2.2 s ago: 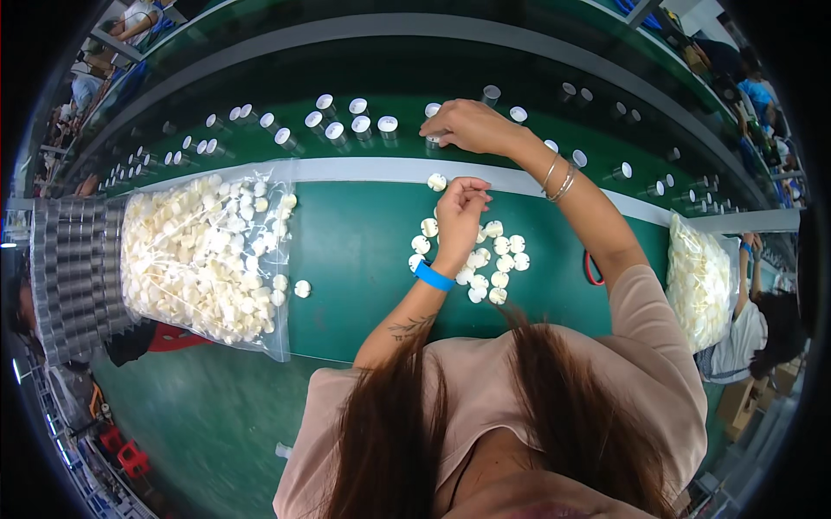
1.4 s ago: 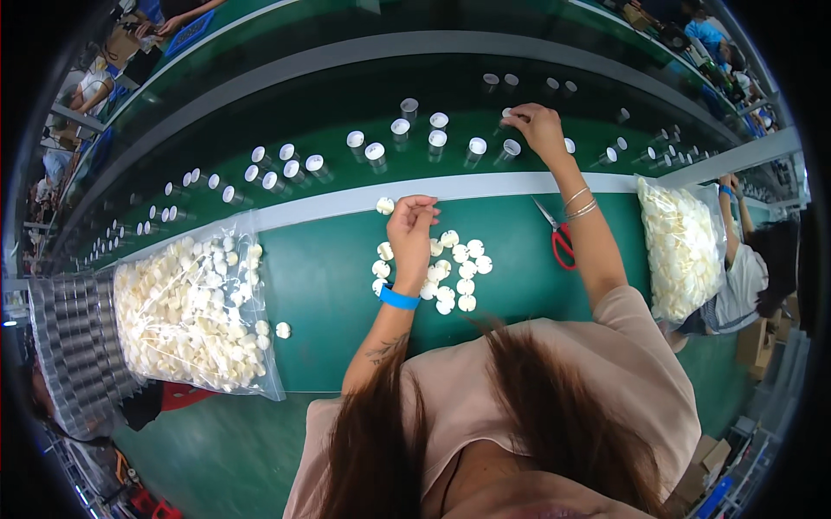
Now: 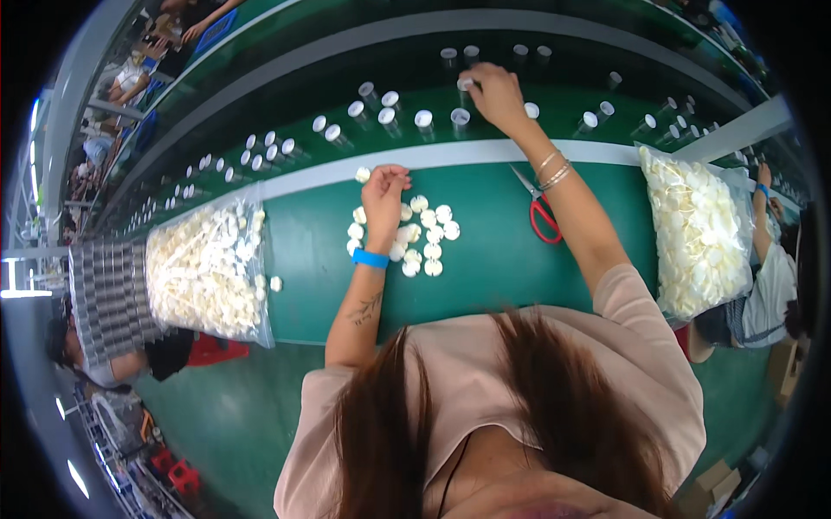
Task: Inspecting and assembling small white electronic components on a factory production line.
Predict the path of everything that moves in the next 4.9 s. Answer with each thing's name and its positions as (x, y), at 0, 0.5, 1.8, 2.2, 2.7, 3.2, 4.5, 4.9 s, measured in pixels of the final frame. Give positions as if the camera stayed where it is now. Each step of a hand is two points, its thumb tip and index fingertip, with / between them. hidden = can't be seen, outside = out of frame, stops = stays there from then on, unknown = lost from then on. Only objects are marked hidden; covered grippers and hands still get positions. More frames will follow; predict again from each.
small metal cup with white insert: (465, 88) (368, 105) stops
small metal cup housing: (460, 121) (460, 121) (422, 126) (416, 128) (406, 125) (395, 125) (495, 262) (494, 274)
round white component: hidden (447, 214) (427, 113) (413, 119) (403, 118) (393, 121) (497, 261) (495, 272)
left hand: (400, 176)/(404, 171) (415, 211)/(415, 201) (431, 147)/(418, 136) (431, 146)/(414, 132) (428, 147)/(408, 132) (428, 151)/(400, 132) (487, 235)/(500, 217) (491, 254)/(499, 240)
right hand: (472, 85)/(466, 81) (444, 216)/(441, 204) (438, 121)/(419, 92) (427, 128)/(410, 110) (418, 133)/(412, 128) (409, 133)/(404, 129) (504, 261)/(502, 245) (501, 270)/(495, 260)

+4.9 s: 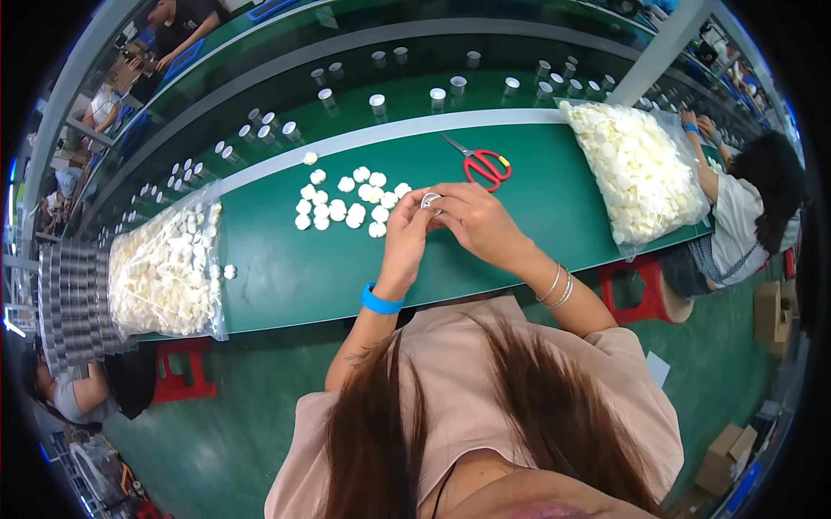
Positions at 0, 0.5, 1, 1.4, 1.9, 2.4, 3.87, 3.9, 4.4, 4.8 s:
small metal cup housing: (431, 204) (383, 77) (222, 6) stops
round white component: (431, 200) (383, 73) (220, 1) stops
small metal cup housing: (458, 86) (458, 86) (453, 80) (367, 222) (355, 245) (353, 232) hidden hidden hidden hidden
round white component: hidden hidden hidden hidden (328, 109) (326, 41) hidden hidden hidden hidden
left hand: (430, 204)/(437, 192) (370, 212)/(374, 193) (370, 225)/(381, 214) (374, 228)/(379, 208) (374, 265)/(366, 243) (381, 257)/(373, 242) (266, 74)/(298, 51) (267, 75)/(298, 50) (264, 59)/(300, 40) (285, 80)/(312, 55)
right hand: (442, 215)/(433, 203) (402, 106)/(406, 102) (446, 93)/(449, 75) (392, 233)/(381, 203) (420, 194)/(414, 186) (424, 162)/(426, 155) (294, 58)/(295, 10) (292, 57)/(293, 9) (282, 46)/(283, 3) (276, 68)/(270, 22)

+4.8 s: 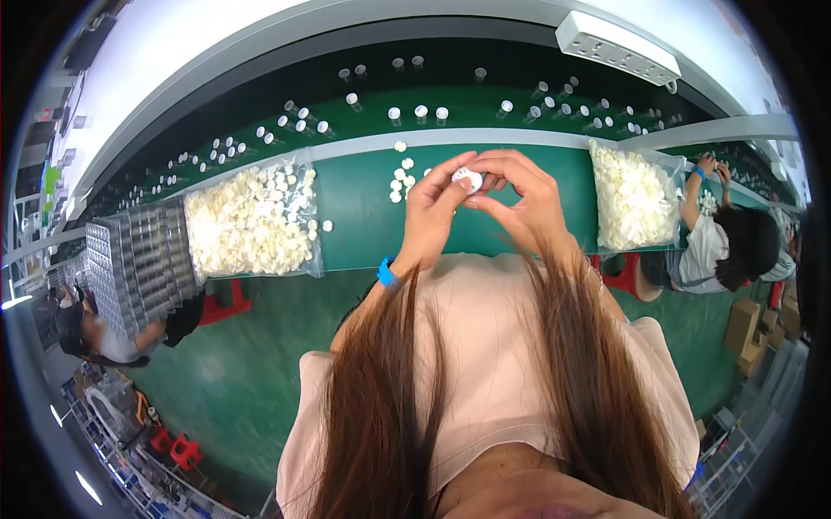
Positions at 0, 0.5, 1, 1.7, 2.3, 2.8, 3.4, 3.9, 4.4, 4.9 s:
small metal cup housing: (465, 180) (474, 190) (476, 112) (422, 96) stops
round white component: (467, 179) (476, 188) (479, 107) (429, 87) stops
handful of round white components: hidden hidden hidden (436, 188) (432, 191) (441, 190) (452, 186) (454, 192) (467, 191) (445, 194)
round white component: hidden hidden hidden hidden hidden hidden hidden (467, 158) (477, 166) (488, 109)
left hand: (466, 183)/(471, 156) (469, 188)/(476, 179) (421, 223)/(416, 210) (435, 218)/(437, 212) (435, 203)/(425, 201) (427, 185)/(436, 190) (445, 157)/(468, 155) (444, 160)/(464, 159) (463, 173)/(470, 171) (437, 186)/(443, 183)
right hand: (476, 196)/(475, 167) (478, 193)/(476, 183) (477, 118)/(472, 115) (439, 173)/(436, 168) (436, 203)/(429, 185) (441, 192)/(438, 186) (468, 181)/(457, 158) (479, 170)/(475, 159) (487, 179)/(481, 169) (487, 114)/(487, 102)

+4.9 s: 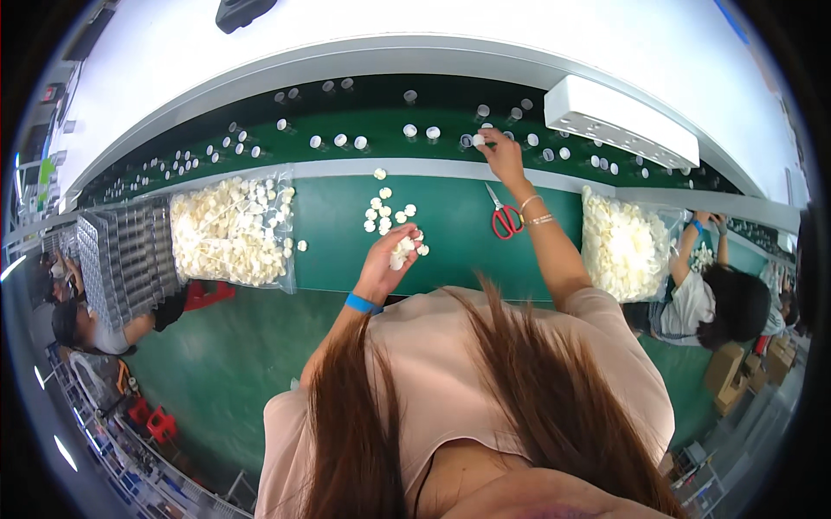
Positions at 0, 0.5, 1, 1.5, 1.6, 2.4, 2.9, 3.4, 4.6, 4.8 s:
handful of round white components: (403, 252) (398, 250) (400, 248) (395, 237) (386, 233) (408, 254) (412, 235) (399, 227) (391, 218) (390, 217)
round white component: (478, 140) (455, 140) (448, 139) (437, 138) (434, 138) (404, 136) stops
round white component: hidden hidden hidden hidden hidden (431, 207) (434, 196) (470, 130) (438, 132) (438, 132)
small metal cup housing: hidden hidden hidden hidden hidden (467, 136) (467, 136) (467, 136) (437, 132) (437, 132)
left hand: (404, 231)/(413, 226) (396, 230)/(403, 225) (396, 229)/(403, 224) (380, 214)/(400, 209) (375, 209)/(397, 198) (421, 215)/(429, 203) (435, 217)/(435, 198) (402, 214)/(403, 202) (400, 205)/(403, 199) unknown
right hand: (475, 147)/(476, 134) (457, 146)/(457, 139) (449, 149)/(448, 144) (435, 151)/(434, 142) (421, 170)/(418, 161) (447, 216)/(441, 206) (439, 204)/(438, 186) (465, 135)/(464, 118) (446, 142)/(442, 138) (438, 141)/(437, 131)

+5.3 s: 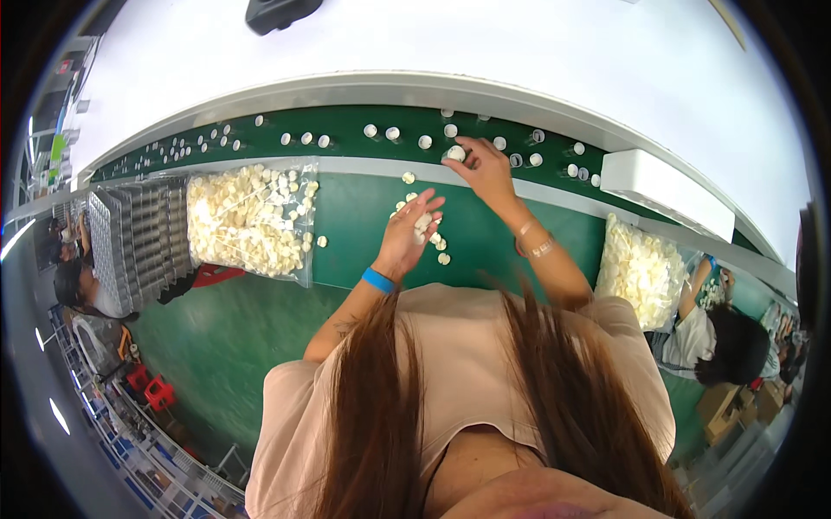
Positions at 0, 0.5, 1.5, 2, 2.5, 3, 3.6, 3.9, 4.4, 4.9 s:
handful of round white components: (423, 227) (421, 260) (366, 300) (297, 319) (322, 322) (469, 323) (469, 303) (477, 288) (399, 263) (388, 237)
round white component: (456, 153) (444, 235) (380, 284) (291, 317) (322, 324) (523, 339) (503, 269) (518, 258) (495, 155) (462, 147)
small metal cup housing: (452, 157) (429, 250) (340, 321) (249, 343) (282, 351) (507, 365) (505, 291) (521, 269) (494, 160) (461, 152)
left hand: (423, 199)/(432, 192) (423, 227)/(442, 202) (364, 272)/(394, 242) (290, 294)/(327, 275) (321, 301)/(362, 283) (498, 322)/(523, 275) (476, 266)/(491, 234) (491, 257)/(504, 238) (397, 229)/(413, 235) (371, 215)/(395, 212)
right hand: (451, 164)/(461, 146) (452, 249)/(448, 220) (379, 279)/(387, 265) (300, 313)/(297, 299) (339, 331)/(340, 311) (528, 344)/(538, 336) (506, 297)/(513, 282) (507, 281)/(516, 266) (491, 165)/(495, 163) (464, 328)/(445, 287)

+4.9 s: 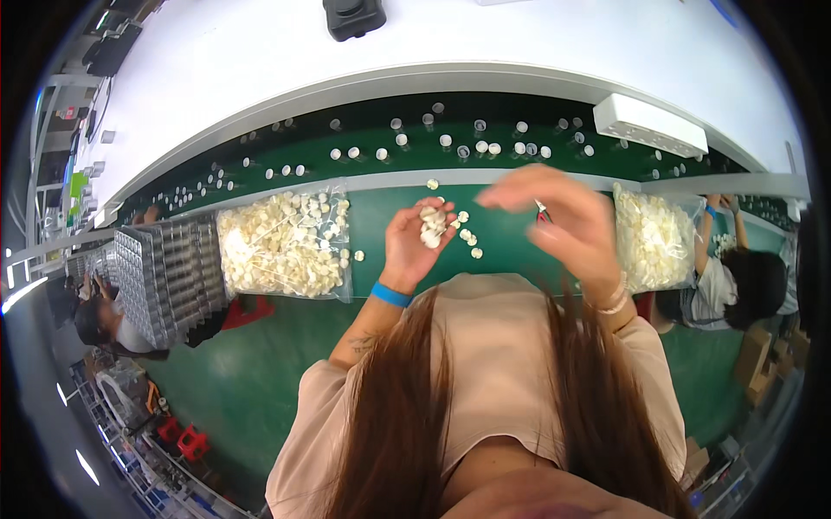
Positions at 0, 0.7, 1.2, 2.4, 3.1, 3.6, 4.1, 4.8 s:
handful of round white components: (432, 226) (433, 238) (437, 226) (432, 217) (435, 236) (404, 249) (393, 272) (394, 269)
round white component: hidden hidden hidden (447, 192) (448, 209) (428, 156) (417, 156) (403, 158)
left hand: (415, 208)/(435, 203) (418, 227)/(442, 207) (417, 215)/(437, 198) (440, 207)/(442, 198) (440, 211)/(447, 209) (401, 224)/(409, 221) (383, 248)/(389, 245) (384, 245)/(392, 242)
right hand: (531, 241)/(510, 211) (598, 509)/(609, 507) (610, 389)/(630, 378) (452, 201)/(444, 179) (452, 216)/(443, 203) (432, 164)/(427, 149) (420, 161)/(417, 154) (411, 165)/(408, 164)

